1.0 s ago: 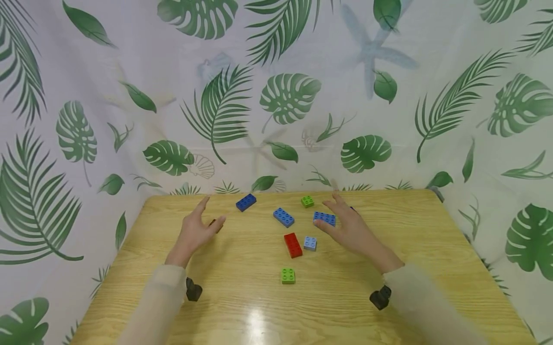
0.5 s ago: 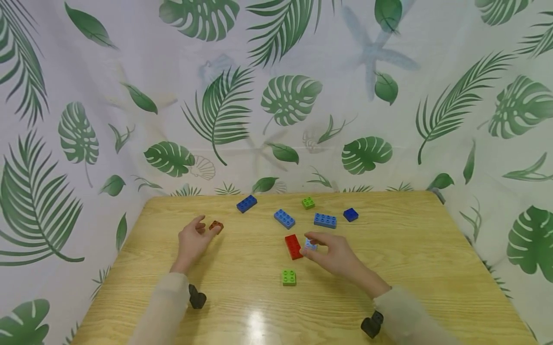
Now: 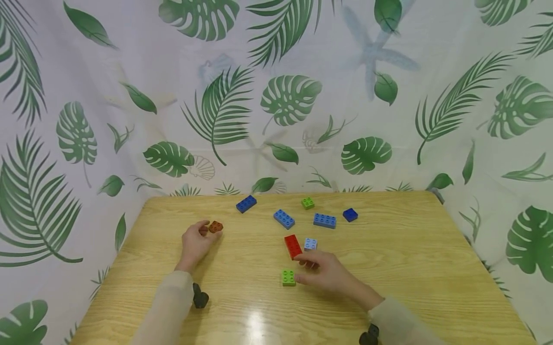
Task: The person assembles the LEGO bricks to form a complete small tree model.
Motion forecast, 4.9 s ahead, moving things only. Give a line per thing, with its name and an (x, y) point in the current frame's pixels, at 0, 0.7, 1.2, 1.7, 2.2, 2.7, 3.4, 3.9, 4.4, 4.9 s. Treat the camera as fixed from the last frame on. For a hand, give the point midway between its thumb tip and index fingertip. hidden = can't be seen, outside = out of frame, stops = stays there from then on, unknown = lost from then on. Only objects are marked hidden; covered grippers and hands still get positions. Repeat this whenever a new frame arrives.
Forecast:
small orange-brown square brick: (216, 227) (216, 227) (219, 230) (236, 234) (261, 248) (278, 261) (288, 272) stops
left hand: (229, 222) (229, 224) (233, 226) (249, 229) (271, 242) (287, 255) (296, 265) stops

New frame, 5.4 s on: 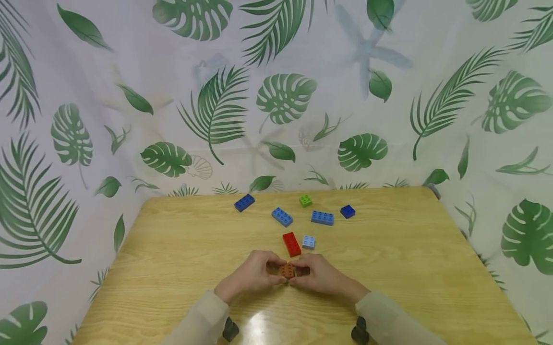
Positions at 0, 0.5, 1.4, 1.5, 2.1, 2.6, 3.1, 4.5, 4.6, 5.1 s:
small pale blue square brick: (308, 242) (308, 242) (308, 242) (308, 242) (308, 242) (306, 242) (295, 254) (287, 268) stops
right hand: (294, 268) (294, 267) (318, 237) (318, 237) (317, 237) (315, 237) (306, 249) (297, 262) stops

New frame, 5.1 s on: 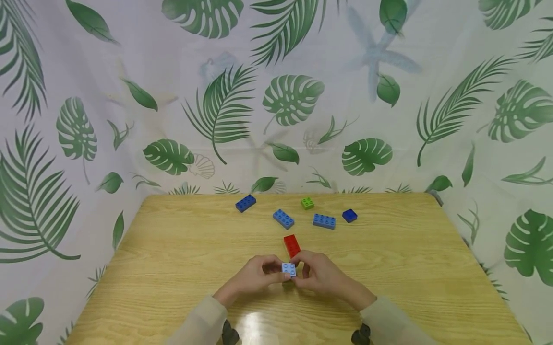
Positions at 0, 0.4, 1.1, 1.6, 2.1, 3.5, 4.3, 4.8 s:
long medium blue brick: (324, 221) (324, 221) (324, 221) (324, 221) (324, 222) (319, 226) (305, 254) (305, 261)
right hand: (299, 265) (299, 265) (298, 265) (304, 253) (326, 219) (322, 222) (309, 248) (308, 255)

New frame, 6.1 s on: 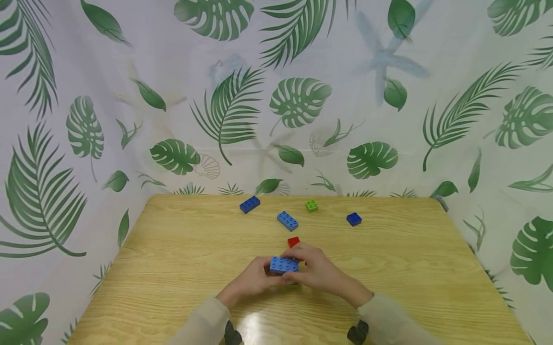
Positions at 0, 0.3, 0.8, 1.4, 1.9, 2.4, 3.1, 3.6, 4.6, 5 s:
right hand: (289, 260) (288, 261) (290, 261) (296, 263) (297, 264) (297, 264) (297, 265) (302, 263) (302, 238) (304, 238)

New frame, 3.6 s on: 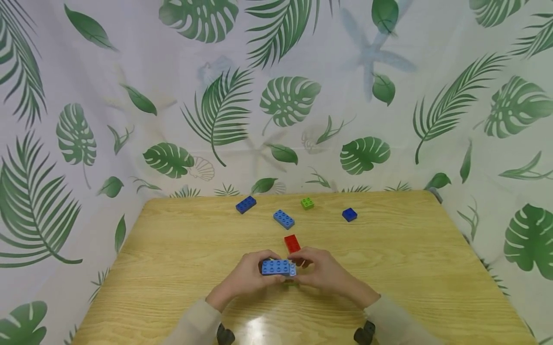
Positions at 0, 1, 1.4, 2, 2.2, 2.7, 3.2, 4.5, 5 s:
long red brick: (292, 244) (292, 245) (297, 241) (304, 243) (305, 248) (306, 257) (305, 264) stops
left hand: (292, 261) (296, 260) (296, 260) (296, 260) (296, 260) (296, 261) (296, 260) (273, 225) (254, 206)
right hand: (298, 261) (299, 236) (301, 236) (305, 237) (305, 242) (307, 251) (305, 259) stops

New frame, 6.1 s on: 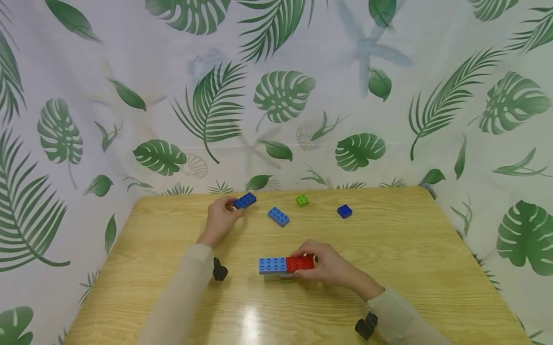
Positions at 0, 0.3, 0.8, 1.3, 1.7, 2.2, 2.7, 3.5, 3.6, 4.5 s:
long dark blue brick: (245, 201) (253, 210) (267, 232) (278, 258) (279, 261) stops
left hand: (252, 202) (258, 210) (271, 229) (280, 252) (281, 255) (282, 255) (287, 250) stops

